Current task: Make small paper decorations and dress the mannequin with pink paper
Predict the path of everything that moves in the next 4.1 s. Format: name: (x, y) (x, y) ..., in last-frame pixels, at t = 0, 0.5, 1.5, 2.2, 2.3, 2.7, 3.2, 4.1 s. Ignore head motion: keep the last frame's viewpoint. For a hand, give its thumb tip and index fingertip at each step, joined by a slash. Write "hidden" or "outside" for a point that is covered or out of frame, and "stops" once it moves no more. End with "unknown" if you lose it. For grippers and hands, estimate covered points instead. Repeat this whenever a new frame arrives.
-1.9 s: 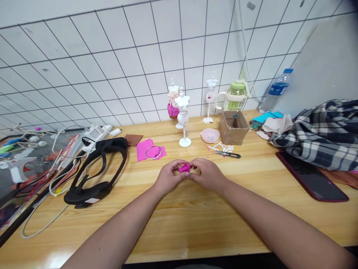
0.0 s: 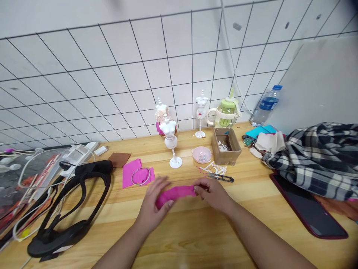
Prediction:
pink paper strip: (176, 193) (184, 208) (174, 205) (173, 206) (174, 206) (174, 206) stops
small black-handled snips: (222, 177) (222, 177) (186, 193) (181, 198) stops
left hand: (173, 199)/(172, 185) (183, 210)/(185, 215) (178, 199)/(179, 202) (176, 198)/(178, 199) (177, 198)/(179, 199) (177, 198)/(178, 200) (178, 198)/(179, 201) (180, 200)/(182, 205)
right hand: (195, 188)/(193, 192) (188, 205)/(185, 206) (188, 193)/(190, 193) (183, 198)/(184, 204) stops

